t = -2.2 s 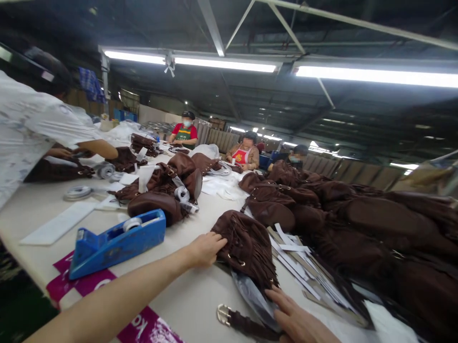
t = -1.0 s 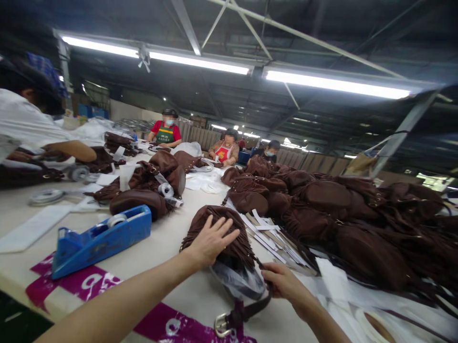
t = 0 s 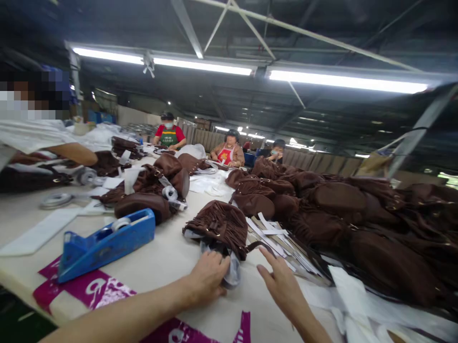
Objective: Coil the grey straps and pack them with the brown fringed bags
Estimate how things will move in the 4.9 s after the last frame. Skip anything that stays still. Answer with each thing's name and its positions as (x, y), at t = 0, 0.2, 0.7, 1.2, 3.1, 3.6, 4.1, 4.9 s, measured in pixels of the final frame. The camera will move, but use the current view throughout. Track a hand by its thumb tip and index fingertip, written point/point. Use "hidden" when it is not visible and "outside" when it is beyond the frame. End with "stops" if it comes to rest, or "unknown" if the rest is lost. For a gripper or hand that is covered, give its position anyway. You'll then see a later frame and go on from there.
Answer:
grey plastic-sleeved strap: (229, 270) (226, 272) (178, 281) (220, 305) (214, 288) (212, 296) (223, 293) (223, 295)
left hand: (224, 292)/(229, 270) (214, 288)/(221, 285) (156, 284)/(143, 297) (197, 339)/outside (191, 267)/(200, 260) (201, 269)/(211, 282) (208, 266)/(212, 271) (220, 262)/(220, 266)
right hand: (261, 264)/(260, 249) (236, 247)/(237, 242) (251, 251)/(248, 243) (243, 301)/(226, 293) (208, 290)/(215, 296) (211, 292)/(209, 325) (235, 326)/(232, 303) (235, 309)/(234, 331)

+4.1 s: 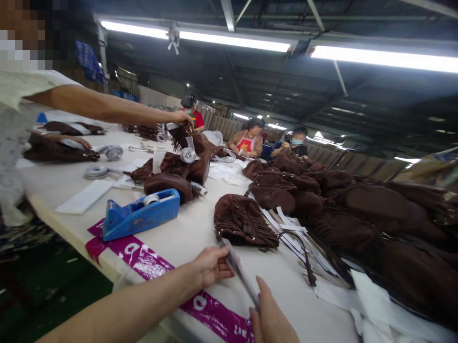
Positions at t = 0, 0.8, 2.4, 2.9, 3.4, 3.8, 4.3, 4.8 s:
grey plastic-sleeved strap: (242, 273) (242, 276) (267, 293) outside outside outside (272, 333) (241, 265)
left hand: (229, 247)/(233, 253) (239, 246)/(238, 250) (246, 237)/(243, 238) unknown
right hand: (252, 304)/(249, 284) (253, 289)/(251, 307) outside unknown

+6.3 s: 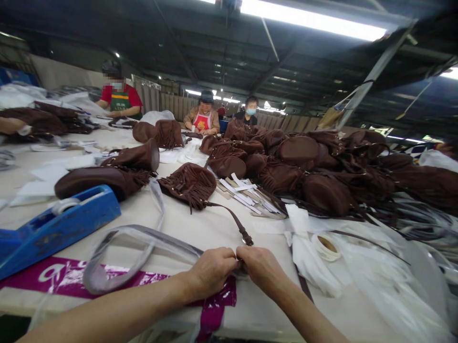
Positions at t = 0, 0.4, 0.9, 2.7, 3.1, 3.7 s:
grey plastic-sleeved strap: (150, 239) (152, 240) (154, 236) (206, 287) (259, 173) (296, 136)
left hand: (230, 270)/(235, 275) (232, 271)/(232, 277) (226, 266)/(231, 265) (212, 296)/(198, 292) (231, 196)/(233, 202) (235, 215)/(243, 166)
right hand: (243, 259)/(240, 265) (246, 262)/(241, 273) (244, 278)/(243, 279) unknown

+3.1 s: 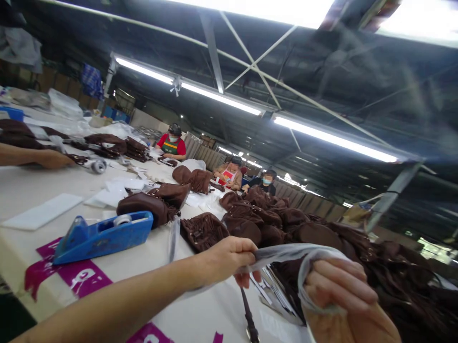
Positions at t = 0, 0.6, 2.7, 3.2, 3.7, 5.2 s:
grey plastic-sleeved strap: (286, 253) (312, 241) (299, 275) (299, 262) (277, 247) (5, 11)
left hand: (262, 262)/(262, 268) (265, 280)/(274, 242) (266, 287)/(264, 294) (250, 261)/(252, 259) (229, 264)/(240, 275) outside
right hand: (343, 266)/(348, 282) (369, 258)/(389, 251) unknown

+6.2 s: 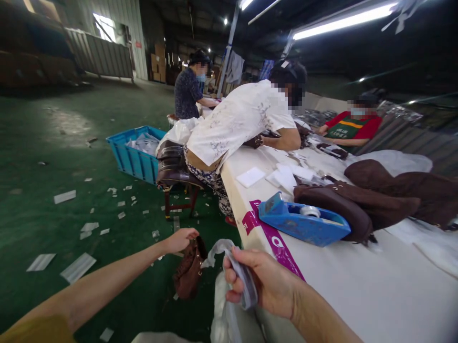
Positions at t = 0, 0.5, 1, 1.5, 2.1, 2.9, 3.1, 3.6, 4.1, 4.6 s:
brown fringed bag: (190, 270) (194, 266) (201, 260) (202, 259) (202, 258) (181, 282) (170, 277) (181, 256) (202, 288) (198, 265)
grey plastic-sleeved strap: (240, 274) (252, 256) (243, 234) (251, 202) (258, 191) (238, 199) (239, 217) (231, 265) (253, 272) (255, 220)
left hand: (193, 245)/(201, 240) (238, 241)/(244, 237) (245, 221)/(241, 226) unknown
right hand: (231, 247)/(224, 265) (245, 229)/(239, 240) (248, 211)/(245, 213) (261, 181)/(258, 181) (270, 177)/(264, 176) (234, 209)/(225, 201) (228, 232)/(227, 221) (233, 251)/(227, 286) (272, 247)/(264, 293) (286, 199)/(264, 239)

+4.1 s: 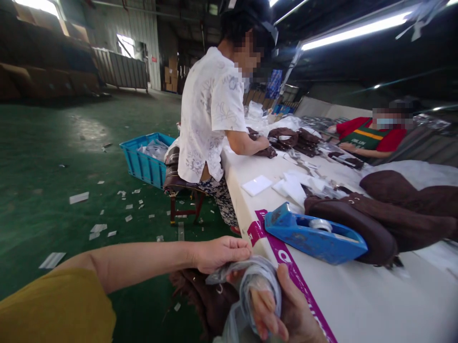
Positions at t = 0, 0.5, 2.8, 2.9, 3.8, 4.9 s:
brown fringed bag: (204, 300) (201, 274) (337, 333) (372, 295) outside outside
grey plastic-sleeved strap: (258, 288) (261, 232) hidden hidden outside outside
left hand: (253, 254)/(247, 261) (257, 196)/(246, 212) unknown
right hand: (279, 262)/(270, 312) (293, 212)/(269, 253) unknown

